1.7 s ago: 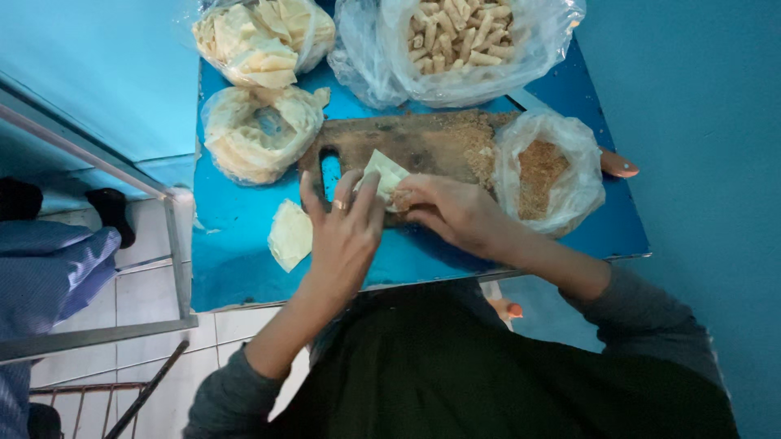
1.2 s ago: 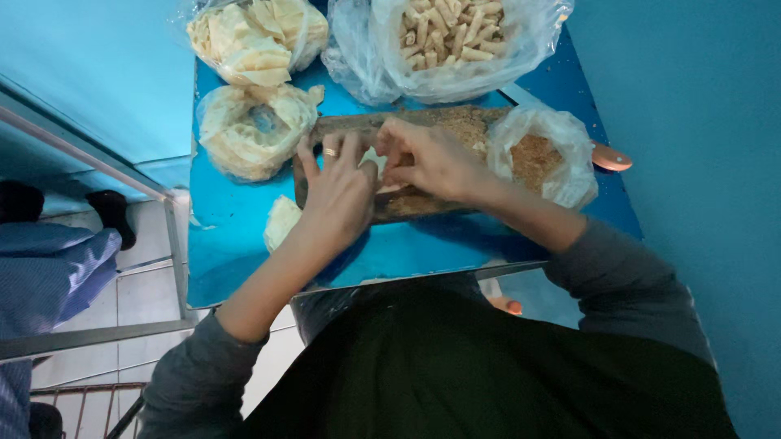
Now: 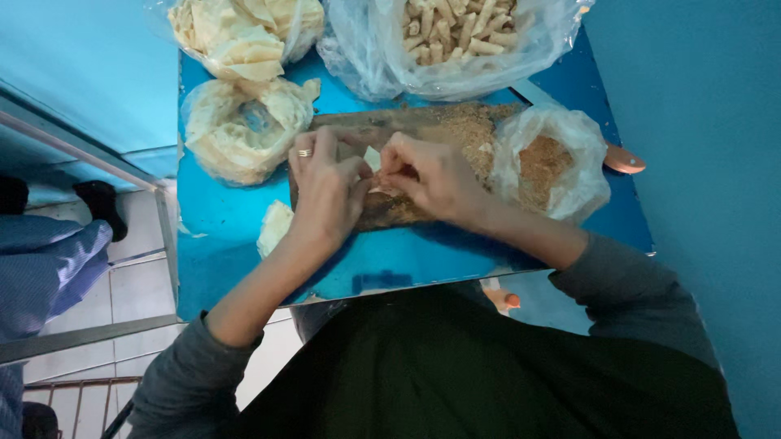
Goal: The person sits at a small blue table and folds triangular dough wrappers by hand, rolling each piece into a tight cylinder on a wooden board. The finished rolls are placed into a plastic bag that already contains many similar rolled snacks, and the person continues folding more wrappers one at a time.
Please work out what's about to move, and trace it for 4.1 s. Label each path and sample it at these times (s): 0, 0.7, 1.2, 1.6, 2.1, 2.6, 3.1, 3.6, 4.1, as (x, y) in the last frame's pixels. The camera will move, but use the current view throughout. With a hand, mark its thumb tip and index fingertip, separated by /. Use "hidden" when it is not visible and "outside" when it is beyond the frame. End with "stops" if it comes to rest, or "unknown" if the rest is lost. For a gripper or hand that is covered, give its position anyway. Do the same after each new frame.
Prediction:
small triangular dough wrapper: (377, 178) (371, 171) (372, 173) (377, 173) (375, 171) (376, 158) (370, 148) (373, 148) hidden
left hand: (370, 182)/(365, 177) (370, 188)/(363, 182) (358, 200)/(354, 189) (364, 197)/(357, 186) (365, 181)/(362, 179) (366, 181)/(363, 172) (364, 189)/(364, 133) (367, 191)/(359, 151) (375, 186)/(367, 173)
right hand: (386, 183)/(391, 167) (386, 186)/(385, 167) (385, 180)/(394, 157) (387, 179)/(400, 156) (386, 181)/(390, 167) (383, 171)/(386, 155) (380, 157)/(377, 138) (386, 154)/(378, 125) outside

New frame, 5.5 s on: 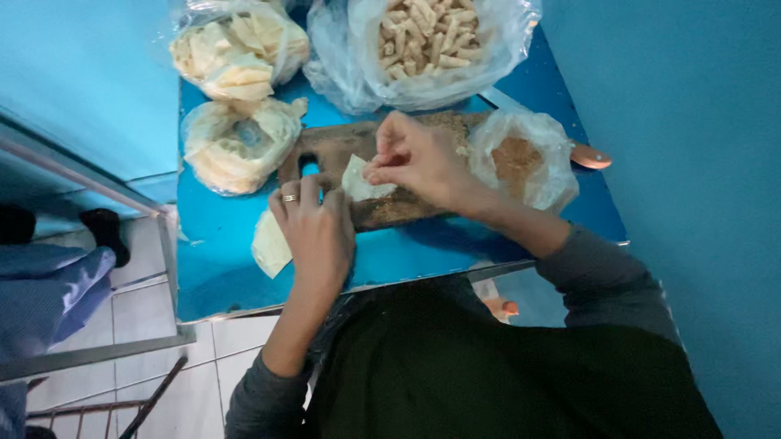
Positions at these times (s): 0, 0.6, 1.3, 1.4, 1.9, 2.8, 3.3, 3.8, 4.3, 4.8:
small triangular dough wrapper: (365, 180) (366, 178) (370, 176) (372, 175) (364, 176) (359, 168) (356, 168) (360, 168) (357, 164) (354, 161)
left hand: (347, 200)/(339, 196) (351, 192)/(347, 190) (360, 183)/(359, 164) (361, 183)/(358, 167) (355, 184)/(351, 176) (353, 181)/(347, 174) (346, 189)/(344, 178) (351, 169)/(348, 164) (351, 178)/(349, 169) (346, 166)/(345, 159)
right hand: (373, 175)/(388, 153) (371, 177)/(369, 153) (389, 178)/(388, 145) (393, 180)/(392, 146) (383, 178)/(382, 144) (366, 174)/(366, 150) (370, 181)/(366, 165) (368, 165)/(368, 148) stops

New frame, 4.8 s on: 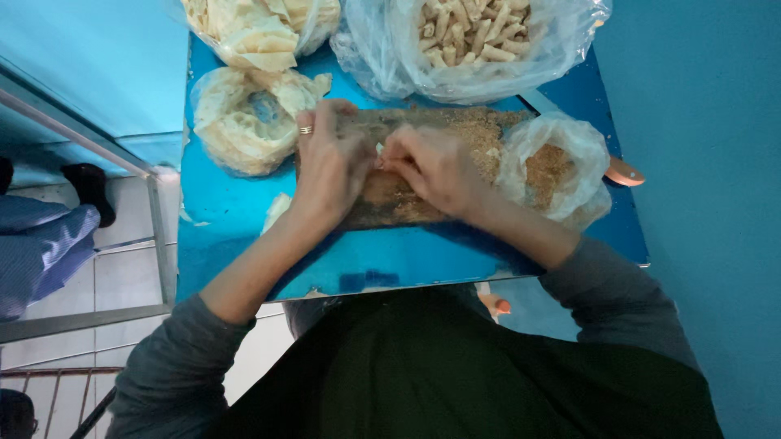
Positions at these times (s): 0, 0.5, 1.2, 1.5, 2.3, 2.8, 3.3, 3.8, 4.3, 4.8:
small triangular dough wrapper: (379, 157) (379, 154) (382, 153) (379, 151) (373, 144) (401, 202) (418, 196) (419, 217) (411, 220) (420, 229)
left hand: (369, 161)/(370, 154) (373, 162)/(369, 155) (371, 158)/(374, 142) (368, 131)/(362, 92) (277, 219)/(269, 204) (410, 215)/(408, 188) (416, 206)/(407, 183) (413, 226)/(405, 212) (411, 228)/(402, 214) (419, 233)/(394, 205)
right hand: (390, 164)/(395, 152) (390, 167)/(393, 153) (392, 158)/(391, 148) (389, 145)/(388, 136) (381, 151)/(370, 132) (418, 197)/(401, 157) (439, 207)/(438, 156) (442, 225)/(439, 173) (442, 227)/(447, 178) (441, 222)/(437, 178)

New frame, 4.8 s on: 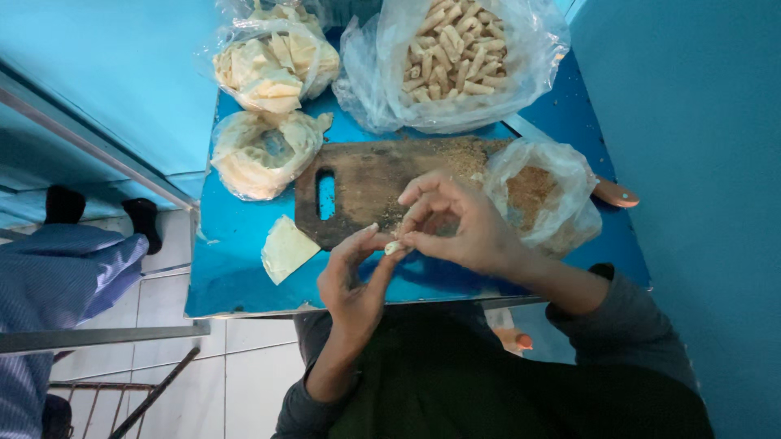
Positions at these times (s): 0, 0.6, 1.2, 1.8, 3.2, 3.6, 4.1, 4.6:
small triangular dough wrapper: (394, 248) (378, 249) (379, 232) hidden hidden hidden hidden hidden
stack of triangular dough wrappers: (288, 249) (288, 249) (288, 249) (311, 251) (380, 220) (377, 204) (343, 213) (344, 216)
left hand: (396, 252)/(371, 226) (387, 255)/(377, 240) (366, 266)/(355, 247) (305, 244)/(295, 229) (323, 217)/(356, 195) (327, 219)/(372, 210) (299, 220)/(338, 200) (315, 226)/(350, 207)
right hand: (413, 241)/(408, 201) (401, 266)/(395, 253) (406, 234)/(401, 215) (399, 160)/(393, 122) (386, 201)/(367, 168) (381, 195)/(368, 164) (372, 210)/(357, 197) (361, 227)/(352, 206)

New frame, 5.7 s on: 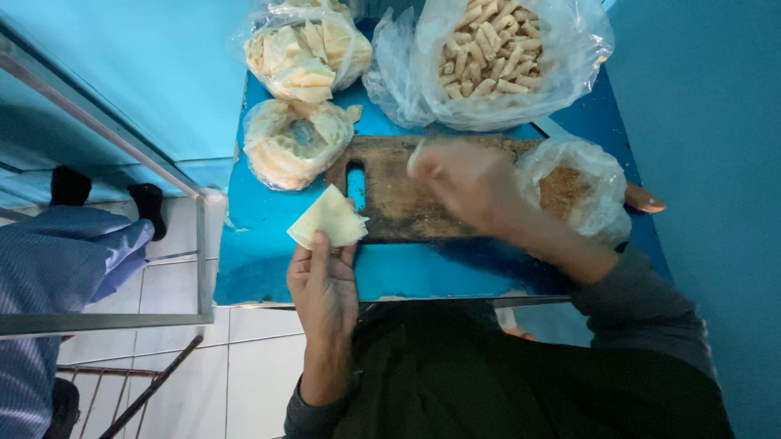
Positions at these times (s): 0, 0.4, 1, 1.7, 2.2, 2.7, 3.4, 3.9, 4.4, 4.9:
stack of triangular dough wrappers: (328, 221) (354, 219) (381, 241) (319, 231) (307, 227) stops
speckled triangular dough wrapper: (416, 159) (404, 202) (401, 201) (401, 201) (401, 201) (406, 198) (419, 188) (408, 185) (415, 186) (409, 193)
pale triangular dough wrapper: hidden hidden (379, 228) (442, 210) (470, 191) (464, 188) (415, 202) (419, 209) stops
left hand: (319, 234)/(329, 211) (325, 236)/(352, 211) (360, 239)/(384, 222) (315, 244)/(321, 209) (312, 230)/(331, 190) (389, 180)/(409, 160) (393, 222)/(406, 207) (364, 208)/(378, 179) (391, 244)/(406, 204) (443, 256)/(407, 201)
right hand: (425, 179)/(421, 164) (411, 212)/(405, 183) (404, 228)/(398, 208) (459, 194)/(454, 181) (484, 182)/(483, 169) (480, 180)/(480, 167) (430, 235)/(415, 224) (418, 190)/(419, 166) (437, 233)/(422, 219) (361, 143)/(323, 131)

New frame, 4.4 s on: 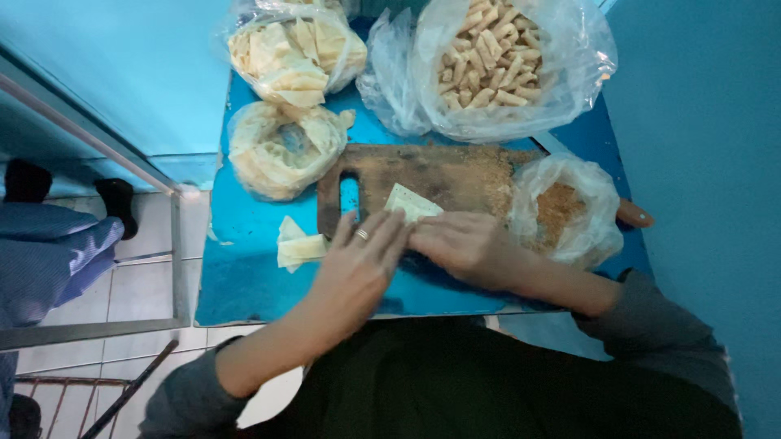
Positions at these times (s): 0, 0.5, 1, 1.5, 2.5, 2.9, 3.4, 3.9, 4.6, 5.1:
left hand: (384, 264)/(401, 223) (438, 276)/(401, 219) (434, 275)/(398, 216) (433, 283)/(396, 226) (406, 265)/(396, 230) (372, 260)/(360, 247) (378, 246)/(372, 239) (378, 243)/(375, 240) (386, 235)/(382, 233) (391, 233)/(389, 209)
right hand: (433, 254)/(417, 239) (355, 158)/(315, 145) (335, 142)/(319, 158) (422, 182)/(388, 189) (557, 221)/(553, 204) (543, 220)/(541, 199) (543, 205)/(560, 193) (398, 239)/(398, 225) (437, 217)/(442, 195) (428, 224)/(433, 194)

